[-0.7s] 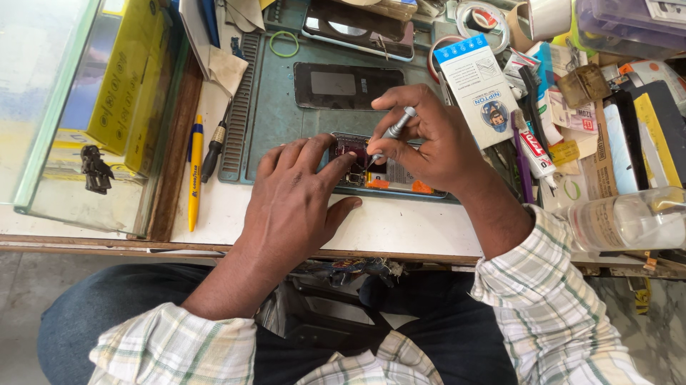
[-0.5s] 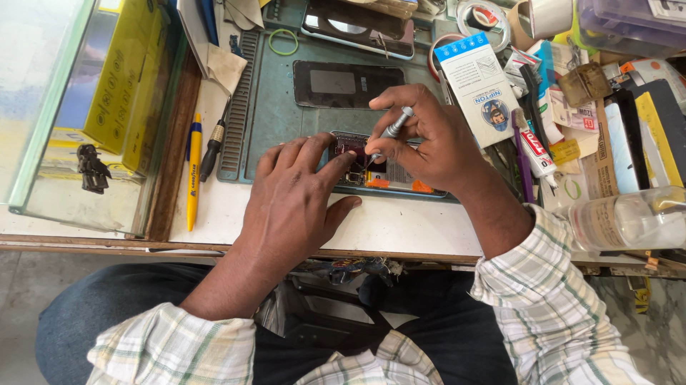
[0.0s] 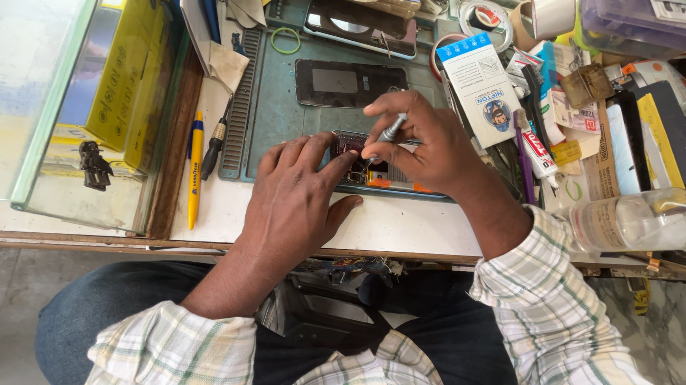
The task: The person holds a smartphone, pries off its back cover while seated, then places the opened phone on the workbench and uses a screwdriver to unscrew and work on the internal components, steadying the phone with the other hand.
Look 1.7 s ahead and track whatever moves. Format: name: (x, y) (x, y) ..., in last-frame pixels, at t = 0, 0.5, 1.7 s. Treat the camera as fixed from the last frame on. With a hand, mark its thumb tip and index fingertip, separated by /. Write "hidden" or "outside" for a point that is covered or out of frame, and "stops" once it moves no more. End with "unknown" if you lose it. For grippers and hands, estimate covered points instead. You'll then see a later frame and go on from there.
right hand: (367, 152)/(374, 111) (369, 134)/(376, 90) (373, 127)/(380, 88)

